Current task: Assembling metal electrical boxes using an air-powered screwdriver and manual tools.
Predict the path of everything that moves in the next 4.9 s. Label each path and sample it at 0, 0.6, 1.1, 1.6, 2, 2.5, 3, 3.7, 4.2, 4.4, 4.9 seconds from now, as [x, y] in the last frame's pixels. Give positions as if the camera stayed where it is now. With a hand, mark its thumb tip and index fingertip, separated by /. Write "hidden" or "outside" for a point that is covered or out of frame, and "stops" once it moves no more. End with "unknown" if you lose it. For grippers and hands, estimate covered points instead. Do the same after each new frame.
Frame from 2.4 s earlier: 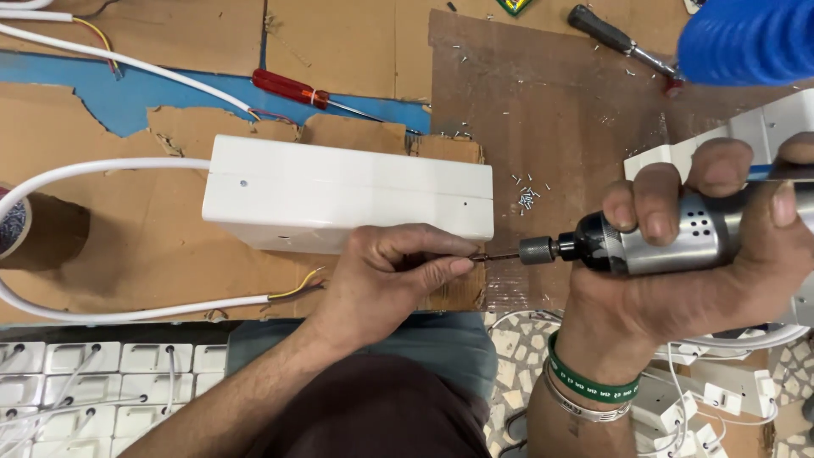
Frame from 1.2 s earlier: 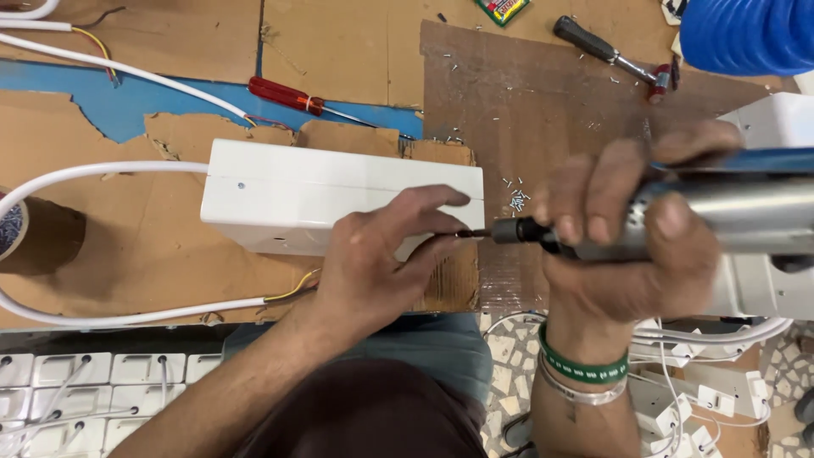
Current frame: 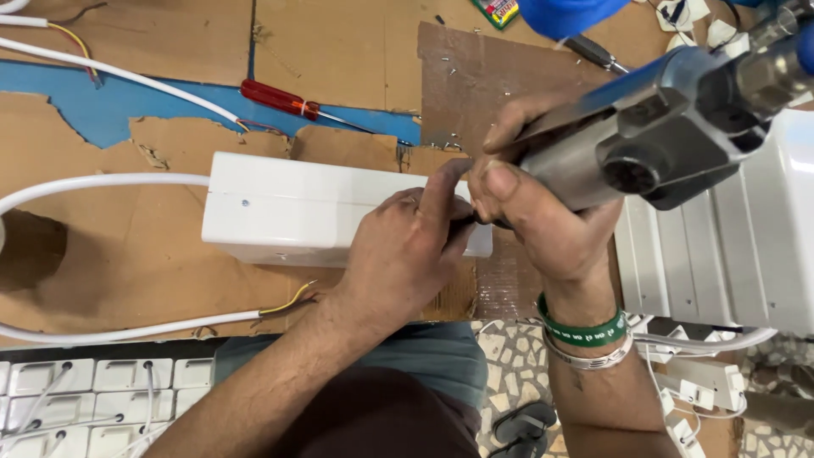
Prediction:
silver pneumatic screwdriver with blue hose: [598, 155] [581, 148] [578, 153] [586, 145] [576, 146] [610, 116] [615, 118] [590, 149] stops
left hand: [464, 231]/[454, 161] [463, 232]/[450, 160] [461, 231]/[448, 160] [464, 229]/[448, 164] [464, 230]/[450, 180] [609, 171]/[523, 133] [611, 163]/[536, 134] [462, 238]/[462, 211] [466, 240]/[470, 214] [459, 251]/[467, 218] [456, 251]/[466, 217]
right hand: [491, 165]/[505, 140] [474, 167]/[486, 142] [478, 168]/[497, 151] [482, 160]/[500, 133] [479, 160]/[494, 124] [505, 146]/[504, 112] [489, 138]/[497, 125] [489, 153]/[502, 121] [477, 164]/[499, 138] [485, 165]/[506, 133] [481, 165]/[502, 144]

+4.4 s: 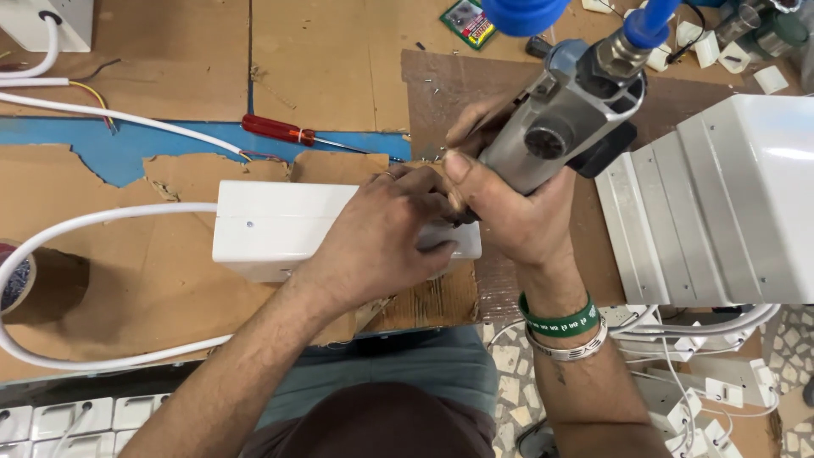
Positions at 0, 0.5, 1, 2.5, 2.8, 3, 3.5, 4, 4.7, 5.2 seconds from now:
white metal electrical box with cable: [345, 232] [343, 231] [344, 232] [354, 230] [360, 232] [360, 240] [349, 280] [361, 324] [348, 220] [338, 230]
silver pneumatic screwdriver with blue hose: [541, 137] [536, 142] [536, 137] [511, 155] [583, 211] [601, 224] [540, 229] [573, 249] stops
small silver screw: hidden hidden hidden hidden [446, 225] [452, 235] [442, 265] hidden hidden hidden
left hand: [447, 246]/[452, 214] [444, 247]/[451, 213] [446, 248]/[448, 217] [443, 244]/[442, 221] [359, 249]/[319, 172] [306, 293]/[274, 195] [267, 353]/[244, 264] [237, 350]/[236, 351] [269, 289]/[227, 195] [371, 278]/[318, 186]
right hand: [457, 160]/[472, 129] [453, 160]/[470, 140] [457, 161]/[473, 133] [484, 147]/[502, 121] unknown

